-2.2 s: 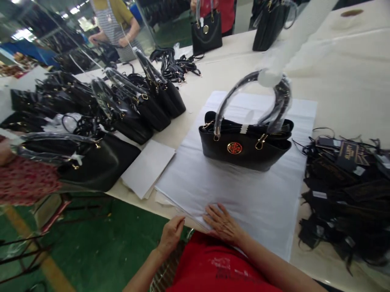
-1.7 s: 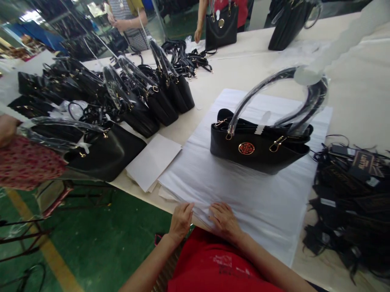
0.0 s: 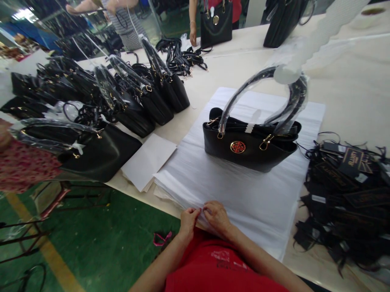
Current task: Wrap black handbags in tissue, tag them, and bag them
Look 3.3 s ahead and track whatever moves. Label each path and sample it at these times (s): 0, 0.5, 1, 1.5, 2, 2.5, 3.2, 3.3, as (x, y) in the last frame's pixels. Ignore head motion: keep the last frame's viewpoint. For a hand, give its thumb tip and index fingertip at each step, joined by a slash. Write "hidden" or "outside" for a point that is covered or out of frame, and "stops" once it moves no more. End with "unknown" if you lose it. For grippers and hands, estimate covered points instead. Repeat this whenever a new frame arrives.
white tissue wrapping sheet: (241, 182) (238, 179) (231, 188) (227, 179) (228, 171) (230, 164) (236, 157) (236, 157)
black handbag with gold emblem: (248, 144) (248, 144) (248, 144) (248, 144) (246, 117) (245, 108) (257, 116) (258, 115)
left hand: (201, 210)/(197, 216) (198, 215)/(196, 222) (213, 160)/(216, 158) (222, 136)/(225, 138) (231, 121)/(229, 129) (247, 111)/(249, 116) (246, 141)/(256, 129) (247, 140)/(256, 126)
right hand: (206, 210)/(203, 212) (211, 194)/(208, 197) (224, 167)/(219, 167) (267, 83)/(298, 26) (260, 66)/(268, 62) (261, 72)/(287, 33) (273, 131)/(284, 110) (274, 130)/(285, 109)

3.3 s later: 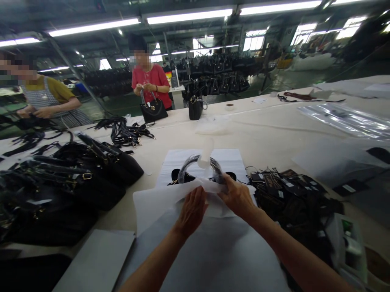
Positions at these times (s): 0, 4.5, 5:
white tissue wrapping sheet: (204, 219) (203, 207) (203, 204)
black handbag with gold emblem: (204, 180) (201, 187) (193, 187)
right hand: (219, 191)/(218, 174) (212, 177)/(213, 176) (332, 232)/(328, 226)

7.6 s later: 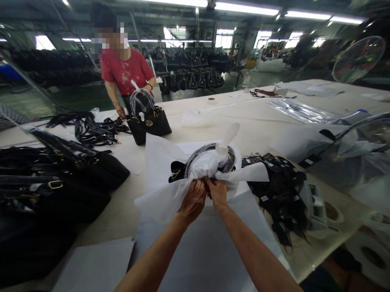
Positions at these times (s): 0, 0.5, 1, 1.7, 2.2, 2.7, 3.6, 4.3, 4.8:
black hang tag with string: hidden hidden hidden hidden hidden (291, 197) (294, 205) (241, 227) (218, 234)
left hand: (202, 194)/(206, 184) (201, 194)/(206, 185) (201, 195)/(206, 186) (193, 200)/(205, 194) unknown
right hand: (204, 176)/(206, 188) (204, 179)/(207, 194) (212, 194)/(212, 200) (223, 210)/(216, 200) (267, 182)/(264, 178) (286, 181)/(287, 185) (301, 198)/(299, 200) (247, 225)/(244, 227) (209, 220)/(208, 224)

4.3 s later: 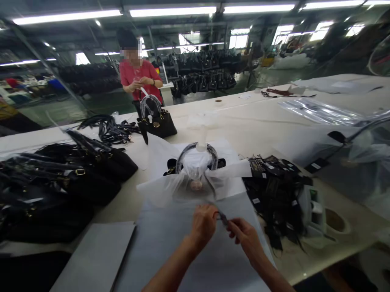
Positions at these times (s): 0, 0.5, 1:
black hang tag with string: (224, 221) (199, 222) (194, 205)
left hand: (215, 212)/(218, 215) (187, 202)/(187, 197) (187, 193)/(192, 190)
right hand: (229, 219)/(228, 221) (192, 209)/(193, 214) (191, 180)/(193, 184)

